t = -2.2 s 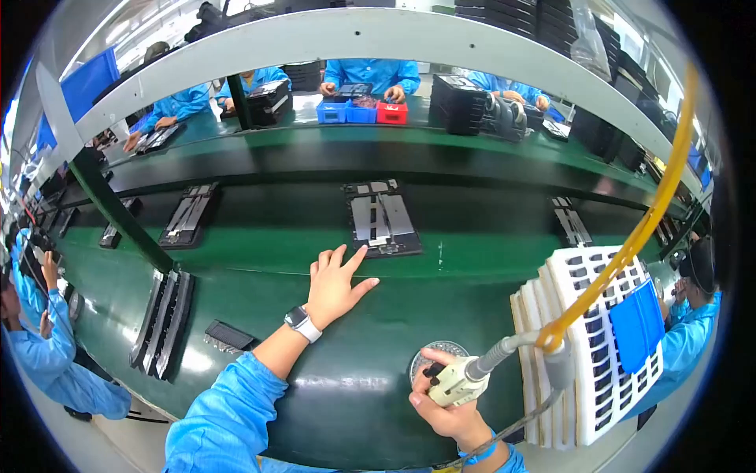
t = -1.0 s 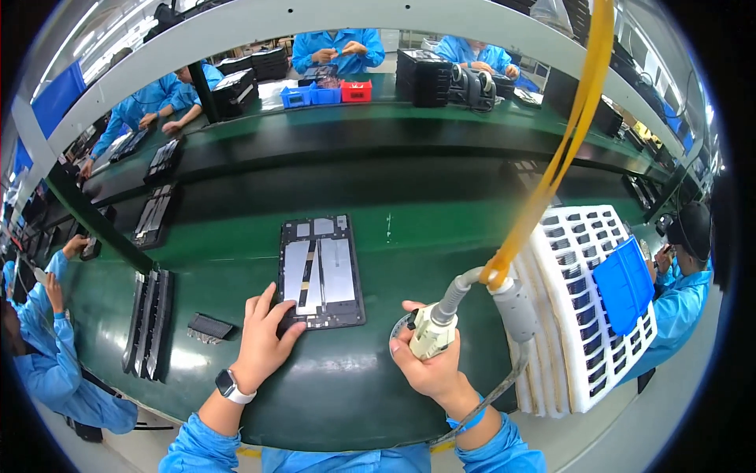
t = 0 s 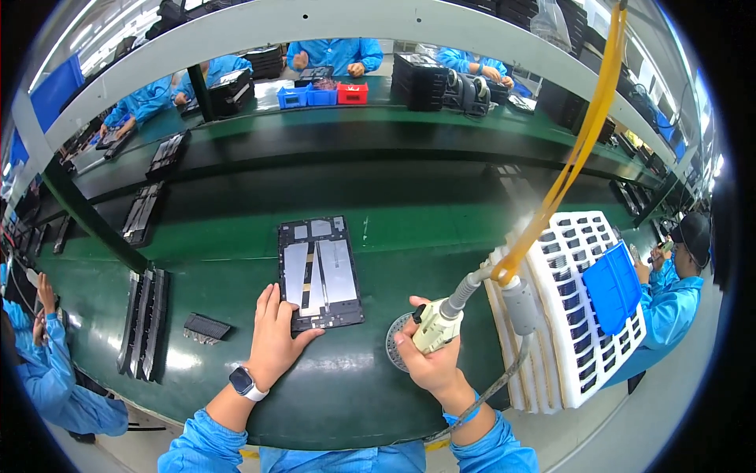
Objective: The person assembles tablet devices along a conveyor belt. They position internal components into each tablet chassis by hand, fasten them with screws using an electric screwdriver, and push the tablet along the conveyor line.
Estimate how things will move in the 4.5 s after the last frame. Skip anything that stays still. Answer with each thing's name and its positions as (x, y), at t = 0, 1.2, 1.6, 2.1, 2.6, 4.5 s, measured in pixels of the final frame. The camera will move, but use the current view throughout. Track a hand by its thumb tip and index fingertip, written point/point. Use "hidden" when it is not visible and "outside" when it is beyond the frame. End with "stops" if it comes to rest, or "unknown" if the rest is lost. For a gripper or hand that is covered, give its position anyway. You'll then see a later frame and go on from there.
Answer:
cream electric screwdriver: (437, 325) (437, 324) (440, 330) (481, 298) (472, 298) (484, 310)
left hand: (318, 333)/(294, 306) (313, 332)/(293, 307) (323, 338)/(296, 300) (320, 327)/(297, 283) (312, 331)/(293, 301) (309, 335)/(291, 309)
right hand: (398, 337)/(409, 302) (395, 337)/(404, 314) (397, 343)/(413, 308) (425, 301)/(434, 279) (427, 299)/(433, 285) (435, 310)/(442, 292)

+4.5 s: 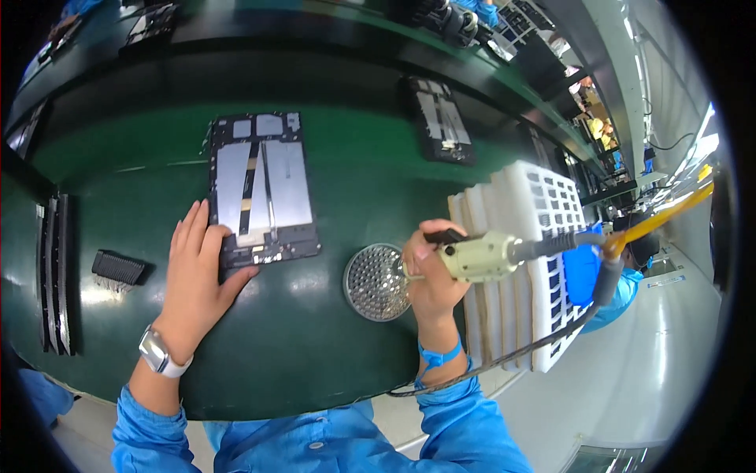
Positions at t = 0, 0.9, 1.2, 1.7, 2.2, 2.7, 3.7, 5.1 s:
cream electric screwdriver: (478, 257) (466, 261) (467, 261) (464, 258) (444, 246) (445, 249) (475, 243) (370, 235)
open black tablet chassis: (262, 187) (261, 185) (261, 185) (261, 185) (253, 189) (251, 189) (254, 339) (274, 353)
small black component: hidden hidden hidden (157, 224) (282, 119) (279, 122) hidden hidden
left hand: (244, 269)/(221, 235) (136, 277)/(136, 262) (139, 270)/(136, 260) (160, 237)/(156, 224) (290, 111)/(285, 105) (289, 115)/(282, 111) (288, 260)/(285, 252) (285, 268)/(285, 264)
right hand: (415, 247)/(427, 226) (402, 251)/(421, 227) (406, 250)/(421, 226) (403, 250)/(420, 226) (398, 240)/(412, 221) (397, 246)/(416, 221) (422, 234)/(432, 211) (307, 239)/(309, 214)

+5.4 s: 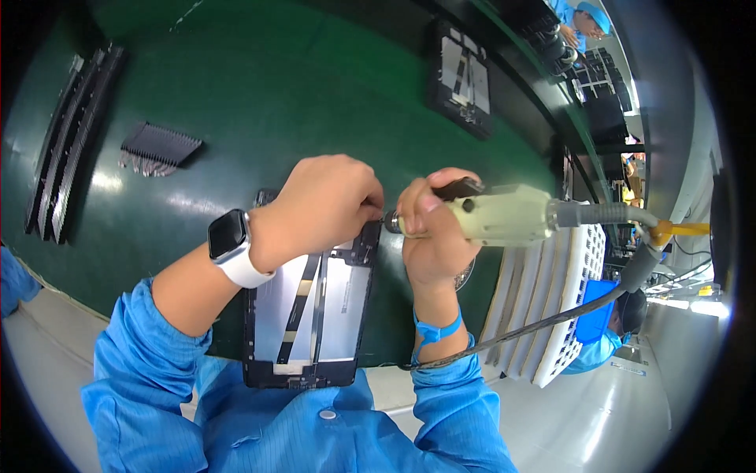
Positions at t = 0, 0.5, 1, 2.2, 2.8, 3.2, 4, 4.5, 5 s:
cream electric screwdriver: (499, 216) (552, 259) (527, 264) (569, 282) (493, 242) (473, 244) (546, 259) (540, 259) (514, 243)
open black tablet chassis: (310, 293) (300, 292) (300, 296) (304, 294) (309, 294) (307, 292) (296, 288) (308, 301) outside
left hand: (368, 211)/(367, 205) (365, 209)/(365, 207) (364, 210)/(366, 206) (368, 208)/(367, 205) (367, 208)/(370, 204) (368, 210)/(371, 206) (215, 351)/(206, 326) (248, 378)/(213, 308) outside
right hand: (428, 198)/(435, 176) (509, 228)/(521, 209) (478, 241)/(491, 223) (519, 257)/(529, 223) (420, 227)/(421, 195) (389, 225)/(399, 205) (495, 231)/(513, 210) (493, 231)/(514, 216) (477, 226)/(503, 214)

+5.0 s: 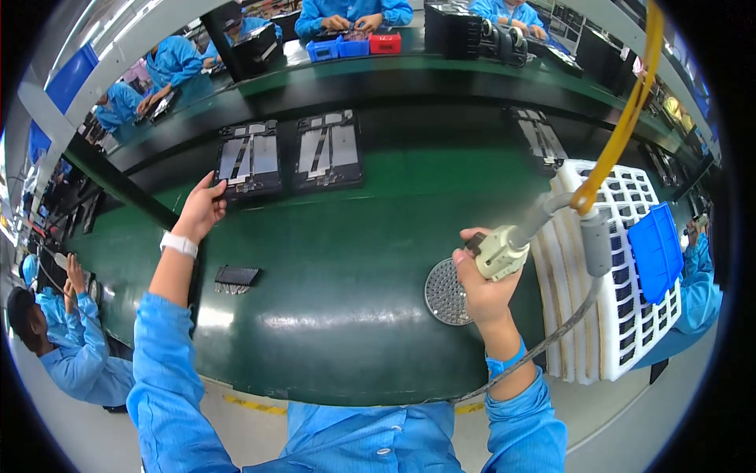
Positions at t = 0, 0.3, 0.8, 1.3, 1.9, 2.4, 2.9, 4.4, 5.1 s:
cream electric screwdriver: (501, 252) (497, 253) (500, 244) (511, 246) (512, 252) (524, 260) (519, 256) (522, 261) (450, 223)
open black tablet chassis: (249, 158) (253, 160) (242, 174) stops
open black tablet chassis: (327, 149) (327, 149) (324, 149) (358, 267) (359, 269) (359, 269) (360, 273) (364, 272) (370, 348)
small black component: hidden hidden hidden hidden hidden (261, 261) (382, 197) (383, 197) hidden
left hand: (223, 180)/(218, 170) (228, 168)/(219, 155) (309, 160)/(301, 167) (314, 307)/(304, 279) (254, 272)/(257, 260) (263, 264)/(264, 252) (387, 198)/(382, 190) (389, 198)/(385, 196) (387, 271)/(390, 273)
right hand: (455, 256)/(473, 234) (456, 251)/(466, 236) (460, 245)/(471, 231) (455, 255)/(461, 235) (462, 259)/(467, 242) (473, 261)/(476, 237) (464, 260)/(476, 238) (470, 258)/(479, 237) (399, 236)/(398, 216)

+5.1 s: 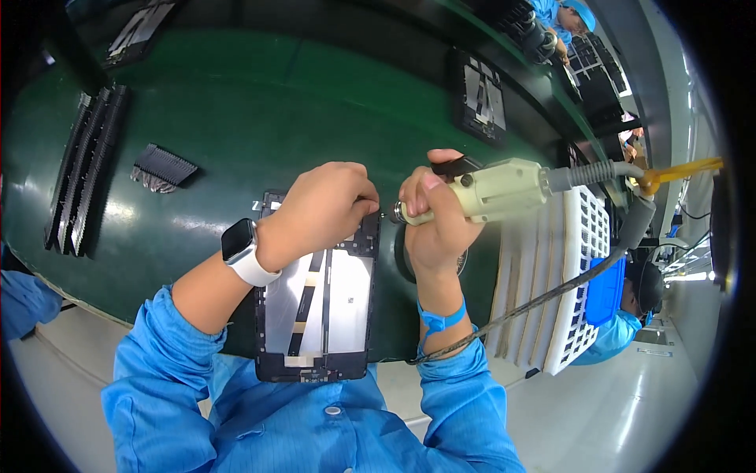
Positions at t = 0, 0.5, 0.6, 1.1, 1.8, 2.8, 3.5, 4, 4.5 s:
cream electric screwdriver: (499, 192) (487, 187) (487, 188) (545, 252) (519, 250) (483, 213) (526, 244) (504, 235) (503, 235)
open black tablet chassis: (315, 287) (316, 288) (317, 289) (320, 290) (320, 289) (310, 282) (321, 281) (311, 106) (220, 11)
left hand: (369, 204)/(369, 206) (369, 207)/(370, 207) (370, 207)/(371, 207) (370, 204)/(371, 201) (368, 204)/(368, 202) (369, 205)/(369, 205) (356, 365)/(362, 351) (312, 196)/(331, 167) (351, 89)/(351, 56)
right hand: (427, 177)/(435, 153) (415, 178)/(424, 160) (413, 179)/(423, 161) (503, 226)/(514, 200) (473, 230)/(481, 212) (409, 200)/(412, 179) (478, 219)/(493, 199) (461, 217)/(481, 204) (461, 218)/(485, 206)

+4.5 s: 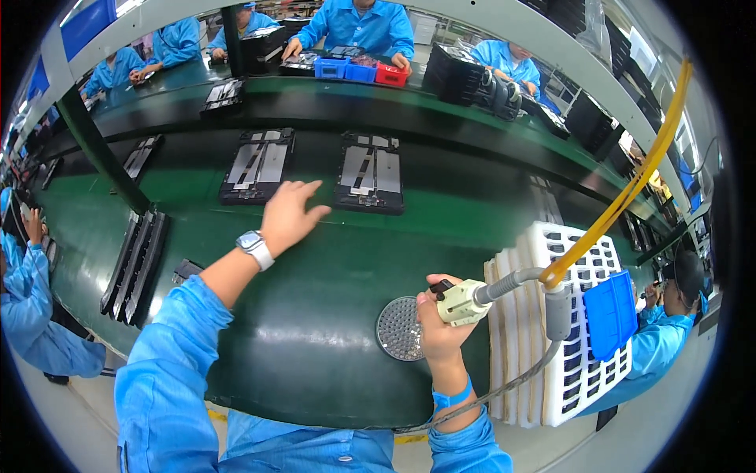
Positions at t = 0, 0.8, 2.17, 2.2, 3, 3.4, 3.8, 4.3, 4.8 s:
cream electric screwdriver: (462, 303) (476, 308) (476, 321) (477, 321) (464, 321) (470, 326) (488, 313) (417, 285) (420, 278)
open black tablet chassis: (370, 171) (331, 257) (316, 283) (316, 283) (319, 284) (321, 285) (318, 320) (310, 369) (311, 372)
small black component: hidden hidden hidden hidden (360, 219) (360, 219) (351, 252) hidden hidden
left hand: (324, 211)/(318, 184) (284, 286)/(284, 267) (211, 284)/(211, 269) (212, 284)/(211, 271) (366, 228)/(361, 219) (368, 230)/(362, 221) (358, 262)/(353, 252) (348, 306)/(345, 304) (347, 302)/(345, 303)
right hand: (417, 298)/(436, 282) (421, 306)/(432, 287) (428, 312)/(438, 292) (427, 312)/(438, 293) (408, 312)/(425, 294) (416, 313)/(431, 293) (444, 304)/(454, 284) (358, 291)/(364, 266) (368, 278)/(372, 256)

